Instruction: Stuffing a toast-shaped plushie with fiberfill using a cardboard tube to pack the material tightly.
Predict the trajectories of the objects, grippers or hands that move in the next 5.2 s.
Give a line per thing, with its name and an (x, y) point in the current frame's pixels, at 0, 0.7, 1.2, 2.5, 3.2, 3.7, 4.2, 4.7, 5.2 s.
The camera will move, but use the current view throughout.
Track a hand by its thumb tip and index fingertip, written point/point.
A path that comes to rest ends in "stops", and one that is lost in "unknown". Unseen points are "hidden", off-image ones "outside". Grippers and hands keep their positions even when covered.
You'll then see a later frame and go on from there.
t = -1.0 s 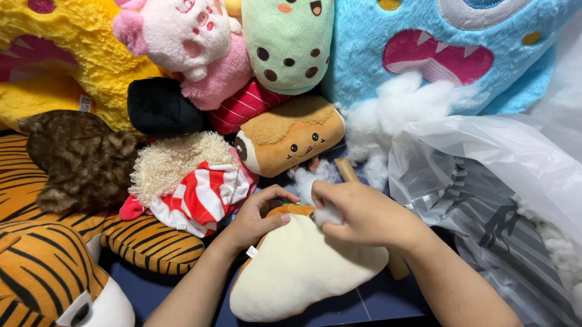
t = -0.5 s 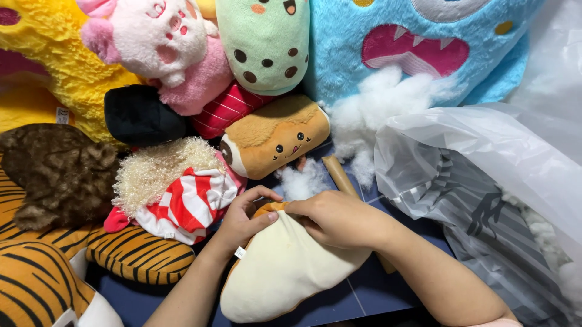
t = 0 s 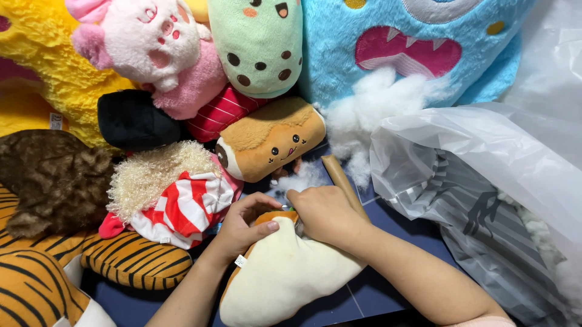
cream toast-shaped plushie: (286, 270) (292, 260) (291, 258) (295, 261) (294, 263) (284, 259) (287, 258) (295, 261) (296, 262)
fluffy white fiberfill clump: (299, 180) (302, 183) (295, 186) (303, 176) (319, 222) hidden hidden hidden hidden
left hand: (277, 224)/(278, 204) (272, 216)/(271, 199) (272, 216)/(272, 198) (274, 211)/(279, 189) (275, 214)/(276, 199) (277, 211)/(286, 202) (280, 220)/(287, 192) (280, 231)/(287, 197) (277, 232)/(289, 199)
right hand: (306, 216)/(297, 204) (311, 167)/(298, 159) (308, 194)/(298, 178) (309, 180)/(300, 179) (337, 214)/(326, 211) (301, 260)/(297, 238) (319, 262)/(324, 242) (317, 193)/(307, 202) (309, 189)/(302, 186)

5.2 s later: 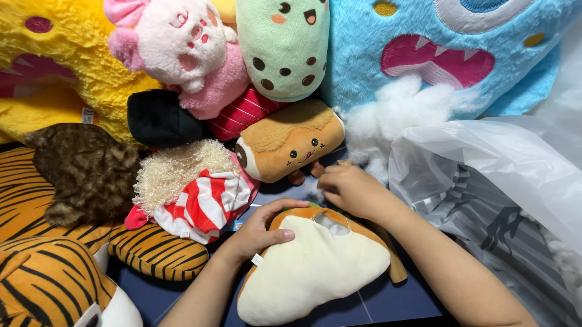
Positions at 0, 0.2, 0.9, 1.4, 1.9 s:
small white fiberfill tuft: (316, 193) (337, 195) hidden hidden hidden
right hand: (325, 192)/(317, 189) (348, 198)/(349, 200) (324, 271)/(319, 226) (352, 258)/(342, 226) (404, 255)/(405, 236)

